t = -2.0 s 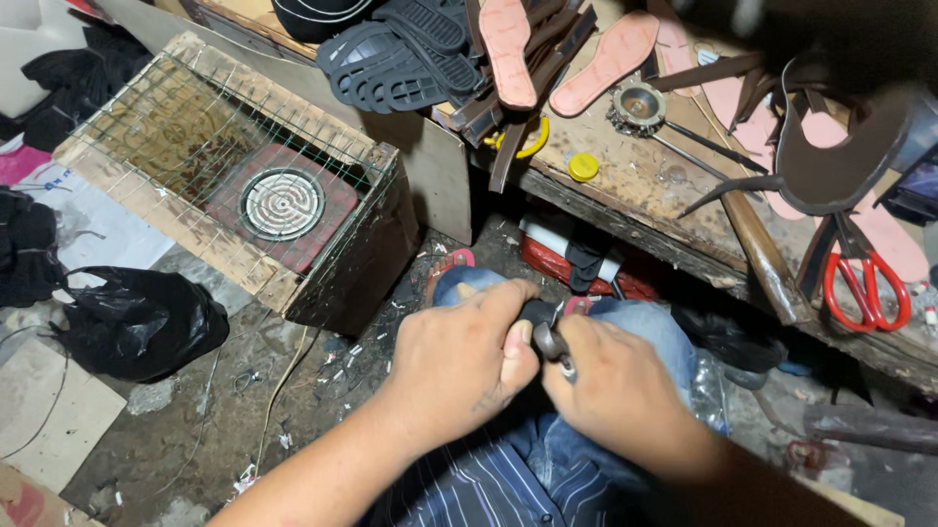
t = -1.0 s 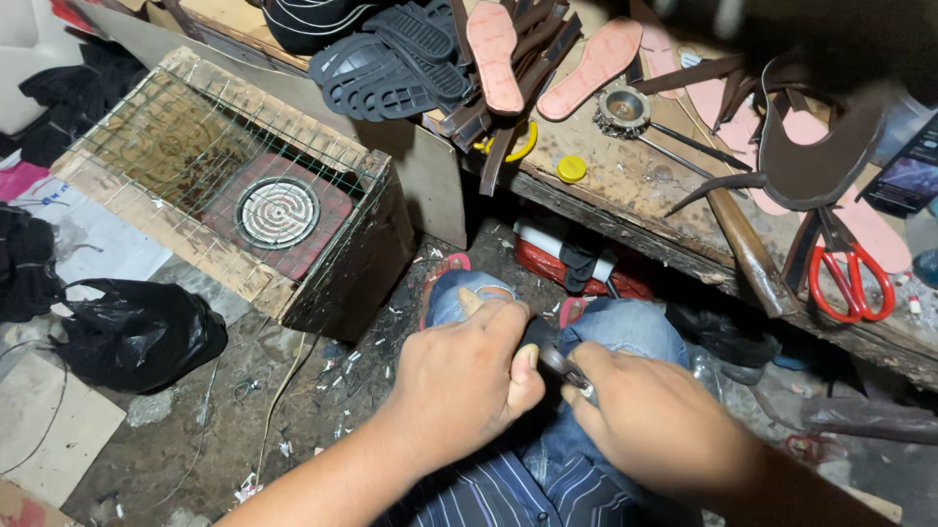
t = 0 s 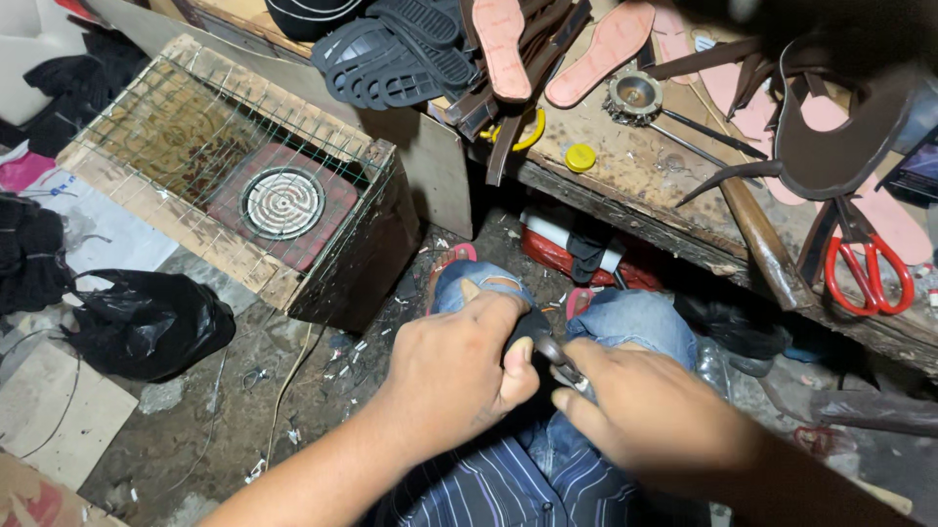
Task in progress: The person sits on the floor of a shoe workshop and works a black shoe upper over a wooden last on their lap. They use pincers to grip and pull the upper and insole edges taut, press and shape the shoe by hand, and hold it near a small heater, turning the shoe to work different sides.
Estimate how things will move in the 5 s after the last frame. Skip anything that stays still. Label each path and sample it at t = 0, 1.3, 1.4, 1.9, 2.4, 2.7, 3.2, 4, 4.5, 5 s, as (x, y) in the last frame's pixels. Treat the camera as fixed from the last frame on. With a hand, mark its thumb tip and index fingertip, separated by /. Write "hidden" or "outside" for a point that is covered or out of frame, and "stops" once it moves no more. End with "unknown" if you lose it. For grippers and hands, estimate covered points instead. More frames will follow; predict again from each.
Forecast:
black shoe upper on wooden last: (528, 331) (507, 310) (504, 316) (508, 331) (502, 315) (503, 337) (503, 336) (499, 331) (525, 338) (514, 335)
grey-handled metal pincers: (567, 373) (531, 356) (523, 374) (537, 398) (529, 365) (528, 405) (562, 420) (530, 380) (522, 395) (529, 404)
left hand: (523, 347)/(515, 311) (509, 320)/(493, 296) (507, 332)/(499, 301) (511, 350)/(491, 329) (511, 331)/(492, 307) (510, 354)/(503, 323) (505, 359)/(498, 329) (507, 347)/(490, 324) (506, 359)/(502, 326) (493, 341)/(486, 319)
right hand: (569, 408)/(573, 371) (511, 360)/(526, 339) (518, 393)/(526, 355) (527, 434)/(514, 424) (508, 376)/(526, 353) (518, 439)/(513, 404) (537, 424)/(507, 423) (520, 380)/(532, 361) (512, 433)/(524, 398) (513, 410)/(490, 385)

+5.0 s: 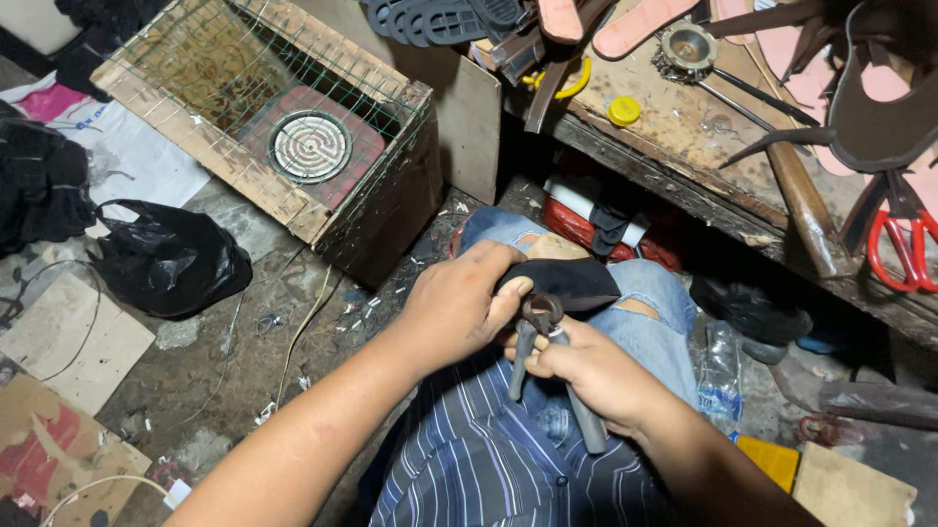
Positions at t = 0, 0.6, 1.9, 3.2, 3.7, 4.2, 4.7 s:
grey-handled metal pincers: (551, 356) (564, 359) (561, 349) (554, 352) (533, 320) (547, 363) (553, 365)
left hand: (524, 286)/(517, 265) (532, 288)/(519, 268) (535, 316)/(528, 283) (527, 287)/(502, 275) (523, 286)/(485, 276) (520, 298)/(478, 289) (513, 297)/(464, 286)
right hand: (535, 359)/(513, 335) (554, 357)/(524, 338) (558, 367)/(565, 349) (544, 339)/(520, 334) (525, 339)/(529, 332) (526, 343)/(506, 340) (561, 395)/(561, 339)

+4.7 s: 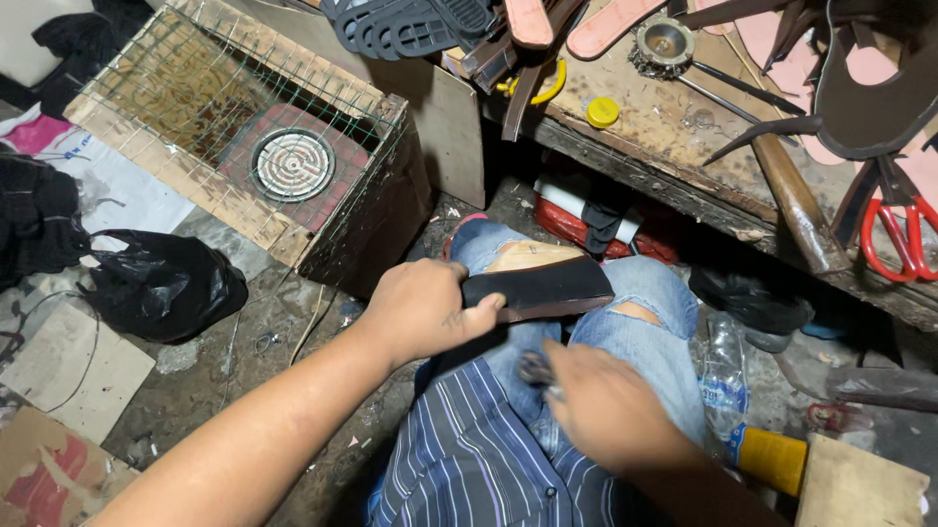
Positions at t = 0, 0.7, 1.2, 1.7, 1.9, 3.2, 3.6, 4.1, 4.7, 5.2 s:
black shoe upper on wooden last: (528, 285) (543, 301) (539, 293) (534, 292) (526, 292) (507, 248) (536, 290) (525, 285) (489, 265) (509, 275)
grey-handled metal pincers: (542, 376) (619, 404) (619, 404) hidden hidden hidden hidden hidden hidden hidden
wooden-handled cobbler's hammer: (788, 187) (779, 185) (573, 300) (654, 335) (564, 304) (697, 329) (615, 302) (562, 277) (675, 280) (665, 282)
left hand: (498, 309)/(449, 299) (501, 294)/(491, 272) (498, 286)/(501, 265) (501, 288)/(503, 257) (513, 295)/(507, 259) (527, 257)/(508, 214) (510, 264)/(513, 249) (514, 267)/(514, 248) (484, 277)/(476, 230) (520, 297)/(517, 247)
right hand: (555, 404)/(551, 346) (758, 232)/(788, 218) (593, 347)/(599, 326) (580, 367)/(590, 335) (577, 354)/(589, 335) (644, 355)/(653, 309) (618, 358)/(615, 325) (594, 336)/(608, 313) (655, 328)/(642, 302) (668, 333)/(674, 267)

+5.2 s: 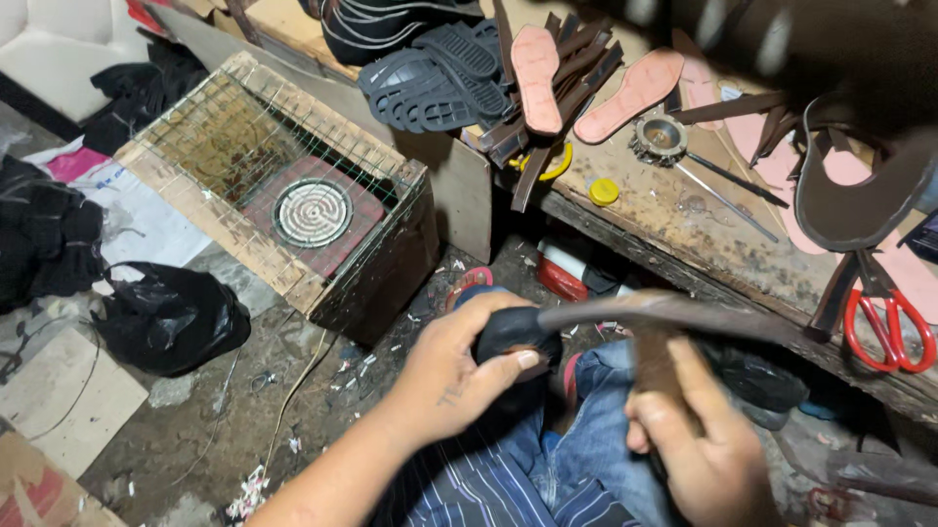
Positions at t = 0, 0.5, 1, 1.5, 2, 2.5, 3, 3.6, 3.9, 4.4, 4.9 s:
black shoe upper on wooden last: (513, 340) (583, 348) (572, 357) (541, 297) (494, 287) (431, 290) (449, 375) (406, 351) (387, 368) (405, 358) (480, 348)
wooden-handled cobbler's hammer: (657, 359) (829, 404) (770, 415) (770, 283) stops
left hand: (522, 362)/(521, 314) (640, 384)/(649, 333) (639, 393)/(651, 356) (553, 298)/(543, 255) (502, 298)/(472, 239) (418, 287)/(398, 249) (430, 348)/(430, 312) (443, 357)/(446, 336) (440, 363)/(443, 345) (445, 352)/(448, 335) (445, 344)/(446, 315)
right hand: (660, 405)/(666, 341) (815, 455)/(849, 392) (767, 456)/(786, 409) (773, 314)/(785, 275) (533, 313)/(538, 305) (585, 330)/(579, 323) (545, 359)/(549, 359) (514, 335)/(522, 335) (515, 340)/(524, 339) (517, 350)/(527, 347) (624, 337)/(611, 318)

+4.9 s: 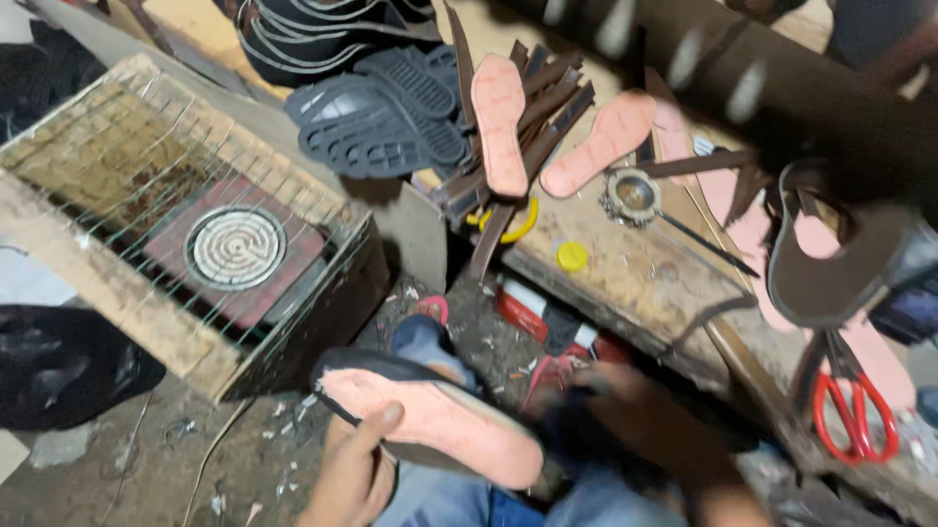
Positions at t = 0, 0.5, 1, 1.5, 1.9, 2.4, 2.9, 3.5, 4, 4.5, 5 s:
black shoe upper on wooden last: (428, 417) (435, 403) (476, 421) (427, 486) outside outside outside (480, 485) (472, 389) (485, 423) (540, 510)
left hand: (388, 417)/(390, 376) (354, 415)/(364, 397) (438, 514)/(430, 468) (429, 462)/(405, 359) outside/(493, 412) outside/(517, 432) outside/(509, 450) outside/(474, 416) (512, 435)/(449, 303) (523, 471)/(488, 338) outside/(563, 439)
right hand: (585, 402)/(573, 380) outside/(627, 513) (500, 419)/(495, 376) (472, 520)/(473, 427) outside/(556, 487) (578, 523)/(579, 519) outside outside outside outside outside

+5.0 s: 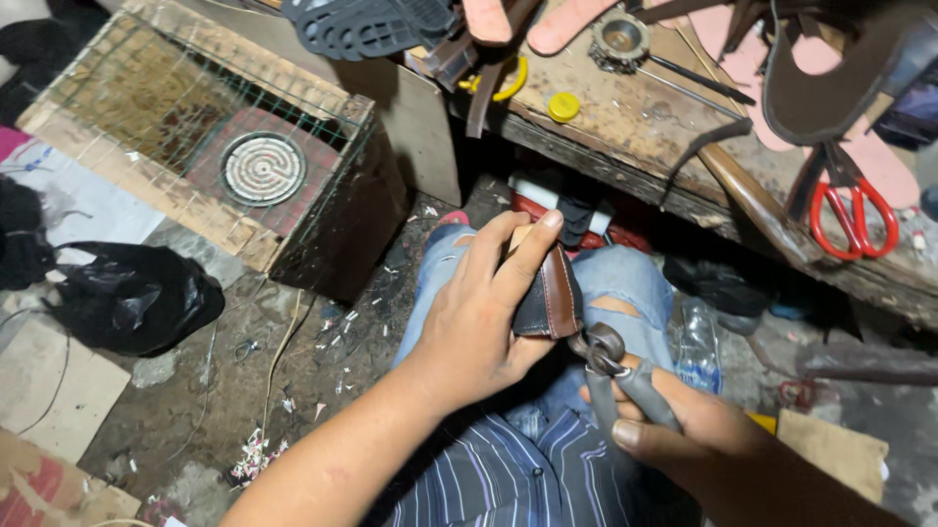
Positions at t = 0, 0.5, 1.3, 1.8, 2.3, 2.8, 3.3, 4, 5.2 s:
black shoe upper on wooden last: (539, 290) (549, 327) (504, 201) (561, 279) (565, 303) (570, 298) (549, 291) (557, 301) (566, 300)
grey-handled metal pincers: (619, 381) (654, 429) (554, 251) (650, 377) (650, 436) (651, 423) (678, 326) (645, 428) (643, 399)
left hand: (553, 329)/(549, 213) (584, 373)/(613, 291) (516, 232)/(518, 151) (630, 324)/(661, 270) (616, 365)/(666, 320) (617, 347)/(626, 325) (632, 313)/(623, 298) (615, 355)/(669, 306) (622, 358)/(682, 308)
right hand: (623, 421)/(594, 391) (713, 522)/(657, 484) (527, 262)/(540, 238) (654, 397)/(624, 360) (635, 444)/(618, 424) (639, 447)/(641, 399) (636, 318)/(668, 303) (641, 418)/(613, 392) (623, 406)/(622, 386)

